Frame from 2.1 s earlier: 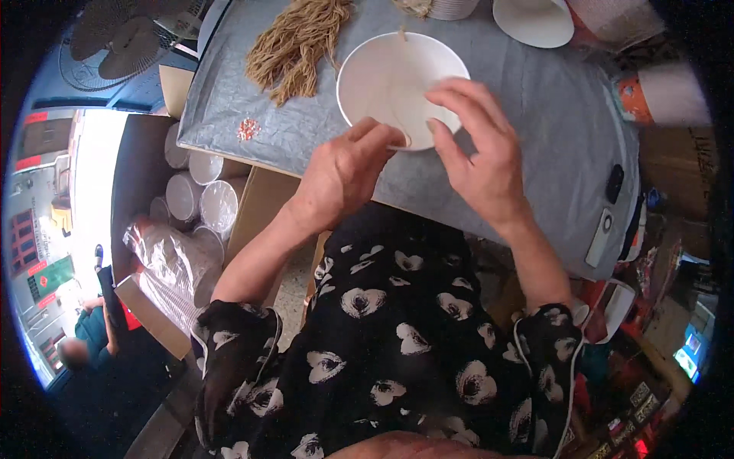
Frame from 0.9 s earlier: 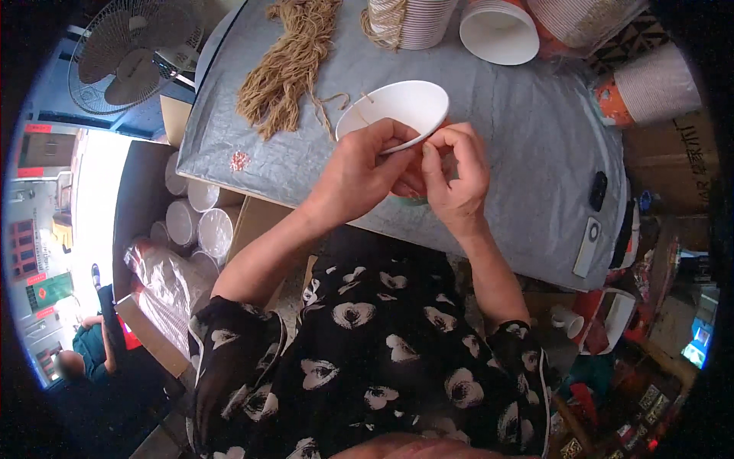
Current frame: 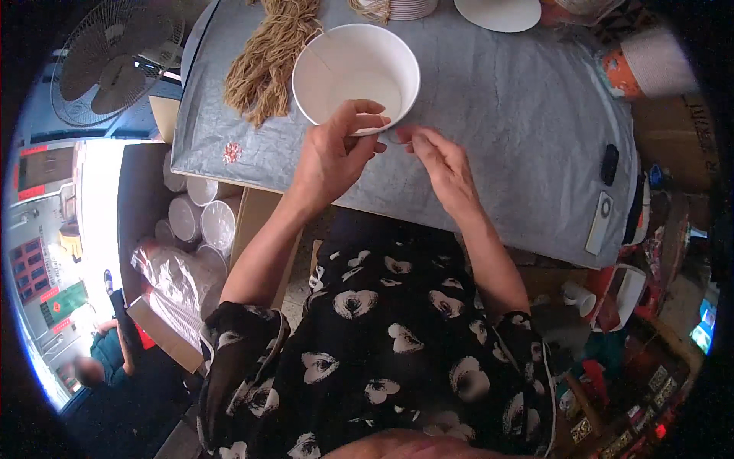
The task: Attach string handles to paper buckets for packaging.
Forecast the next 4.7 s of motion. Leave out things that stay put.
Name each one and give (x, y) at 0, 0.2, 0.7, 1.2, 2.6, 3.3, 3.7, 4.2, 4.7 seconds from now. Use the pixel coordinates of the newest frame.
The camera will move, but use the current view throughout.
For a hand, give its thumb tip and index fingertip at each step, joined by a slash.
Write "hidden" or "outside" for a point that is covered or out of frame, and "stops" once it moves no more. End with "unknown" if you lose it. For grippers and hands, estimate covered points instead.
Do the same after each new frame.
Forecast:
orange Halloween paper bucket: (357, 80) (359, 81) (358, 80) (361, 78) (342, 85) (394, 126) stops
piece of jute string: (325, 63) (387, 146) (399, 165) (402, 136) (355, 113) (381, 94) (385, 105) (382, 105) (376, 105)
left hand: (372, 133)/(377, 113) (375, 141)/(384, 120) (364, 141)/(380, 124) (376, 137)/(383, 126) (338, 112)/(340, 58) (363, 102)/(380, 121) (368, 109)/(378, 132) (364, 116)/(379, 118) (367, 119)/(369, 111)
right hand: (415, 139)/(402, 136) (401, 137)/(389, 145) (405, 164)/(393, 165) (421, 145)/(422, 138) (371, 108)/(374, 114) (395, 92)/(399, 102) (394, 89)/(393, 109) (392, 93)/(395, 99) (375, 86)/(378, 94)

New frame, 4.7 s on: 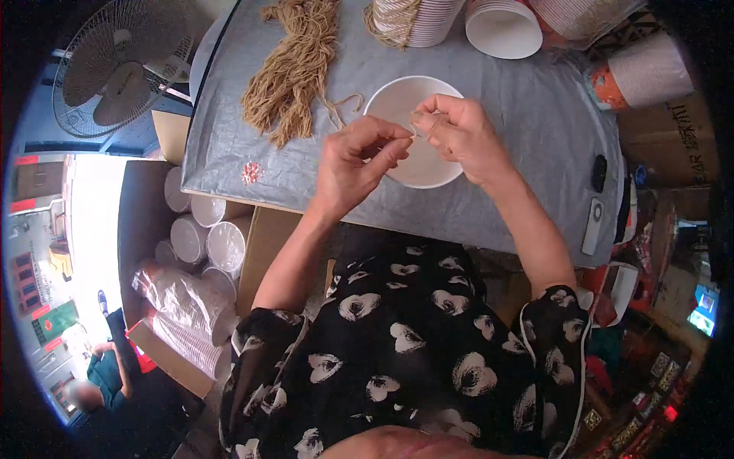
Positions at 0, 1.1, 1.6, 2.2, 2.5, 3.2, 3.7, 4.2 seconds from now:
piece of jute string: (414, 133) (410, 136) (411, 130) (415, 140) (416, 137) (420, 140) (422, 146) (419, 153)
left hand: (405, 146)/(406, 138) (403, 147)/(402, 140) (393, 138)/(392, 135) (406, 147)/(408, 140) (408, 146)/(408, 142) (415, 151)/(417, 148) (414, 151)/(415, 149) (413, 156)/(409, 153)
right hand: (416, 116)/(415, 123) (411, 132)/(415, 141) (435, 136)/(430, 129) (423, 151)/(427, 143) (424, 151)/(427, 145) (426, 144)/(423, 146) (429, 144)/(420, 140) (425, 153)/(424, 153)

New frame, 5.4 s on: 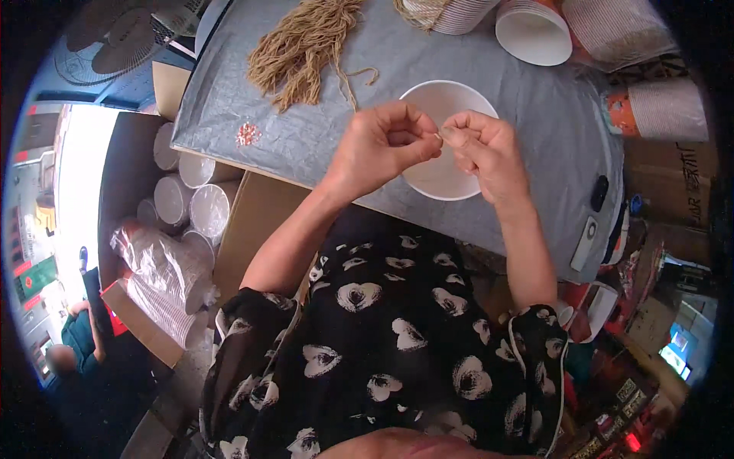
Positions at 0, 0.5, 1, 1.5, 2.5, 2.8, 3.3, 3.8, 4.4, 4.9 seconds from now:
orange Halloween paper bucket: (447, 140) (447, 140) (447, 140) (447, 140) (447, 140) (447, 140) (447, 140) (447, 140) (447, 140) (587, 234)
piece of jute string: (440, 135) (438, 133) (437, 137) (444, 140) (436, 141) (439, 133) (441, 133) (458, 126) (547, 140) (568, 124)
left hand: (433, 143)/(429, 136) (430, 140)/(426, 136) (432, 141)/(427, 140) (432, 146)/(428, 142) (430, 137)/(426, 137) (430, 140)/(431, 130) (428, 141)/(433, 111) (447, 134)/(451, 134) (443, 178)/(448, 173) (498, 182)/(506, 176)
right hand: (447, 129)/(442, 133) (449, 128)/(438, 129) (444, 136)/(438, 132) (451, 131)/(446, 136) (445, 129)/(436, 125) (449, 127)/(443, 131) (454, 123)/(448, 130) (466, 125)/(464, 121) (560, 141)/(555, 145) (604, 119)/(601, 93)

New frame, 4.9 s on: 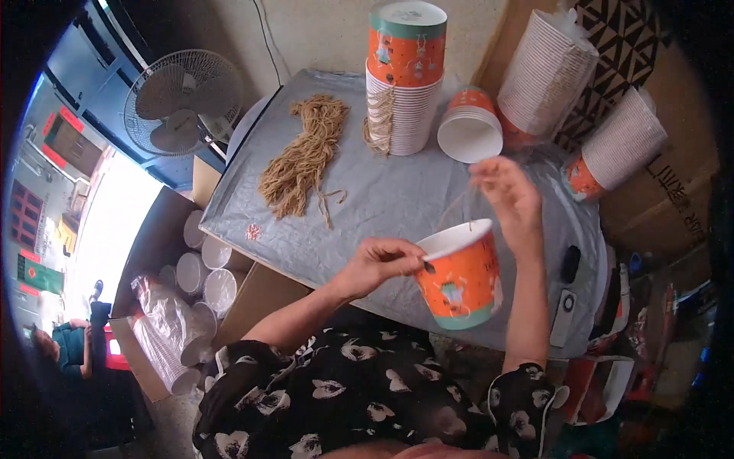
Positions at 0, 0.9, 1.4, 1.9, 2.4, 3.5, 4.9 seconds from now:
orange Halloween paper bucket: (458, 275) (454, 185) (464, 22) outside (405, 28) (407, 48) (404, 46)
piece of jute string: (459, 201) (352, 178) (344, 67) (378, 47) (387, 80) (390, 102) hidden
left hand: (410, 262)/(419, 257) (361, 221)/(369, 212) (289, 45)/(299, 36) (344, 32)/(347, 24) (355, 68)/(355, 65) (361, 85)/(362, 83) (349, 34)/(371, 32)
right hand: (489, 183)/(488, 163) (471, 241)/(495, 170) (494, 3)/outside outside outside (386, 20)/(398, 4) (393, 23)/(411, 2)

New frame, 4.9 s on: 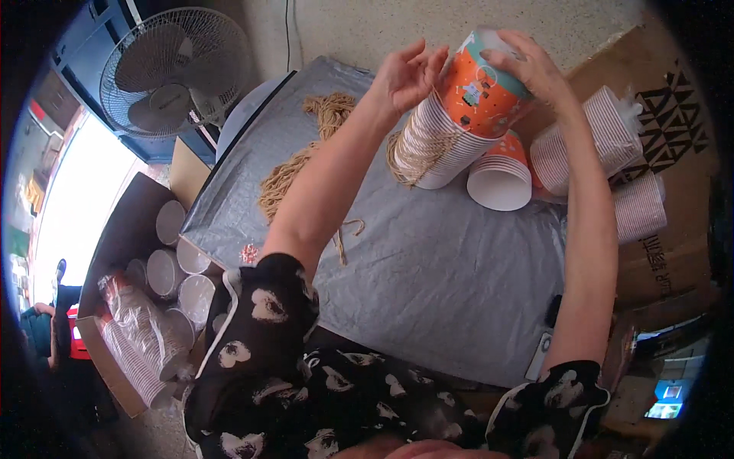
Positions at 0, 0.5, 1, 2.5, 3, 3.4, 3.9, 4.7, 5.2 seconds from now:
orange Halloween paper bucket: (499, 187) (499, 187) (503, 190) (505, 196) (503, 247) (442, 282) (418, 305) (410, 320) (415, 322)
left hand: (417, 42)/(443, 50) (374, 162)/(383, 161) outside (479, 180)/(477, 172) (460, 219)/(461, 203) (402, 251)/(405, 246) (382, 256)/(378, 257) (384, 296)/(393, 286) (390, 293)/(399, 287)
right hand: (487, 58)/(498, 32) (545, 113)/(549, 105) (524, 186)/(528, 176) (526, 198)/(530, 200) (538, 260)/(535, 224) (480, 313)/(474, 270) (423, 341)/(465, 300) (404, 337)/(456, 308) (406, 324)/(451, 283)

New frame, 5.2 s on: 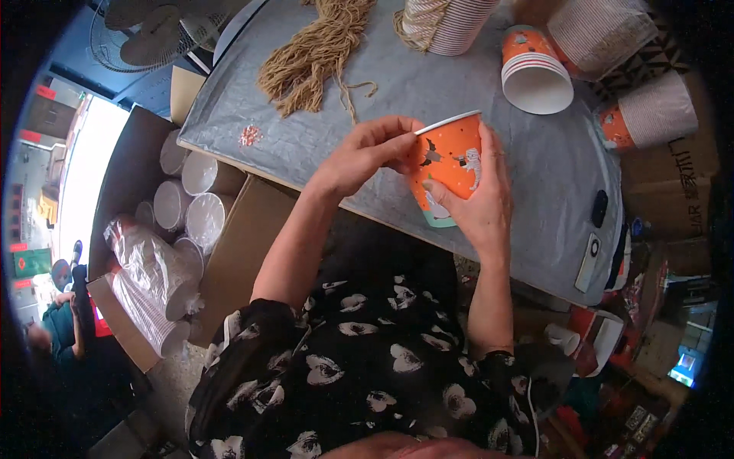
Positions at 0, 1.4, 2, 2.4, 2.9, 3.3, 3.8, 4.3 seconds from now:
orange Halloween paper bucket: (450, 168) (437, 166) (455, 172) (487, 184) (463, 133) stops
piece of jute string: hidden hidden hidden hidden hidden hidden (335, 108) (398, 179)
left hand: (412, 133)/(424, 133) (420, 144)/(420, 145) (326, 112)/(334, 109) (240, 124)/(241, 121) (248, 127)/(239, 119) (336, 98)/(330, 98) (339, 134)/(334, 132) (414, 225)/(415, 217)
right hand: (437, 185)/(486, 123) (422, 187)/(474, 122) (445, 201)/(506, 142) (464, 233)/(511, 210) (447, 193)/(476, 179) (446, 196)/(450, 191) (442, 200)/(444, 193) (428, 217)/(422, 209)

